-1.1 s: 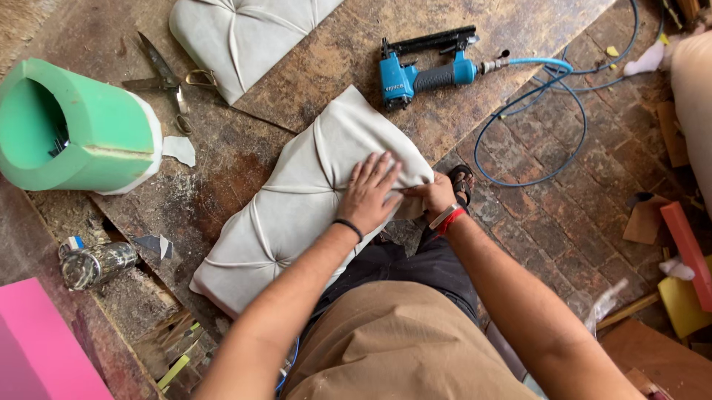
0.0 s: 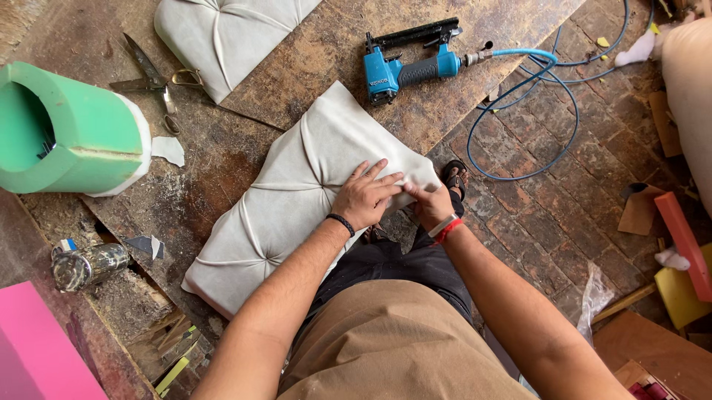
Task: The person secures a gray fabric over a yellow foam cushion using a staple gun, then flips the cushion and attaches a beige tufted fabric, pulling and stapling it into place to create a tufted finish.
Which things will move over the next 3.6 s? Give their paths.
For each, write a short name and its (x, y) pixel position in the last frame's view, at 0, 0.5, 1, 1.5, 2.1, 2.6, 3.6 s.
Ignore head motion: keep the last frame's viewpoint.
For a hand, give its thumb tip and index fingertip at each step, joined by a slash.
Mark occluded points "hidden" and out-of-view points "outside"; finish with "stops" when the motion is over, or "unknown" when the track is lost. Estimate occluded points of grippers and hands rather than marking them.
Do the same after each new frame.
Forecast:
light gray tufted cushion panel: (303, 198) (303, 197) (302, 204) (306, 178) (271, 167) (238, 143) (254, 132)
left hand: (387, 196)/(398, 192) (390, 192)/(404, 183) (365, 229)/(368, 185) (350, 197)/(335, 129) (306, 134)/(274, 54) (262, 31)/(273, 7) (279, 35)/(263, 12)
right hand: (406, 184)/(406, 174) (412, 188)/(408, 182) (401, 183)/(406, 174) (403, 143)/(393, 133) (320, 53)/(318, 44) (287, 21)/(271, 16) (291, 38)/(283, 43)

